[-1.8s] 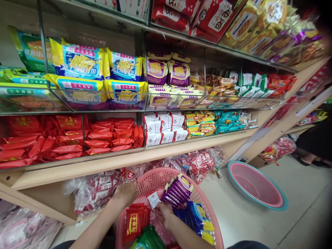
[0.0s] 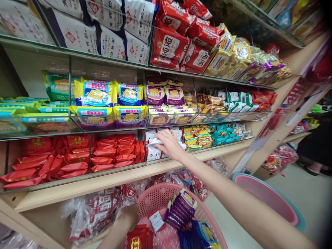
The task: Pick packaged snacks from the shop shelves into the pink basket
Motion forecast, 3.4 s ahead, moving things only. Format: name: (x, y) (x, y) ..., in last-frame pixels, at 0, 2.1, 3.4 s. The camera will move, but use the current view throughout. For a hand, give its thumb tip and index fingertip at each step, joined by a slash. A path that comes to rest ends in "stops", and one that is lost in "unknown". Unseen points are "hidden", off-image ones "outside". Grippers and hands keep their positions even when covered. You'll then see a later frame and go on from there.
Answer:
right hand: (155, 144)/(154, 140) (161, 189)/(158, 188) (169, 142)/(166, 139)

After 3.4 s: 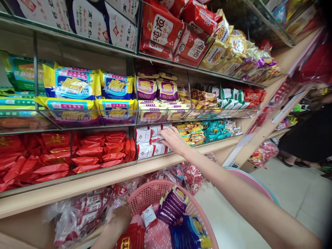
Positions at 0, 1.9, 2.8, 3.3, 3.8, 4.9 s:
pink plastic basket: (165, 225) hidden hidden (165, 227) (165, 228) (164, 236)
small white and red snack packet: (158, 138) (149, 213) stops
small white and red snack packet: hidden hidden (143, 134) (142, 134) (143, 134) (155, 207)
right hand: (161, 140)/(158, 136) (154, 211)/(154, 207) (142, 140)/(140, 129) (146, 139)/(143, 132) (145, 139)/(144, 136) (153, 206)/(156, 203)

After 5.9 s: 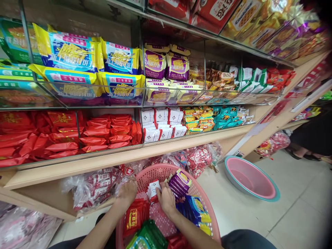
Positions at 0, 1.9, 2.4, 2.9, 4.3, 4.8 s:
pink plastic basket: (167, 210) (168, 211) (167, 209) (168, 205) stops
right hand: (159, 188)/(159, 185) (154, 182)/(148, 193) (155, 181)/(147, 191) (155, 189)/(155, 201) (166, 119)/(158, 111) (168, 123)/(167, 113)

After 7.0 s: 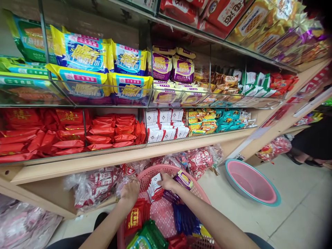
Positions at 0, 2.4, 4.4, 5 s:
small white and red snack packet: hidden (165, 117) (164, 122) (170, 172)
right hand: (158, 184)/(157, 177) (154, 212)/(154, 204) (170, 123)/(167, 120) (171, 175)/(172, 174)

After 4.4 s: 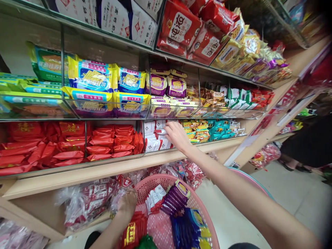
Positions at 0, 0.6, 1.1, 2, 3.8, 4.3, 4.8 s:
small white and red snack packet: (161, 131) (167, 182) (160, 184) (162, 187) stops
small white and red snack packet: hidden hidden hidden (148, 127) (148, 127) (149, 128) (162, 135)
right hand: (167, 133)/(163, 130) (169, 185)/(169, 183) (160, 187)/(161, 184) (163, 182)/(165, 184) (151, 130)/(146, 123) (153, 129)/(150, 128) (166, 137)/(162, 134)

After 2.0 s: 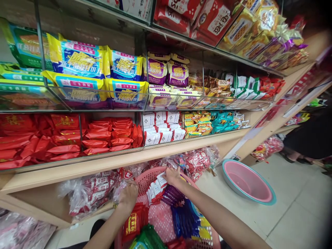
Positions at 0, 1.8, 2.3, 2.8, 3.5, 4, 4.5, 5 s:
pink plastic basket: (166, 213) (167, 206) (167, 208) (166, 215) stops
small white and red snack packet: (148, 120) (148, 120) (148, 121) (162, 128) (166, 172) (164, 175) stops
left hand: (129, 187)/(131, 182) (131, 188)/(135, 184) (133, 189)/(138, 184) (135, 188)/(139, 183) (129, 188)/(133, 183) stops
right hand: (163, 175)/(166, 177) (150, 123)/(145, 115) (152, 122)/(149, 121) (166, 130)/(161, 127) (167, 175)/(169, 175) (164, 174)/(167, 171) (166, 173)/(166, 174) (162, 181)/(166, 180)

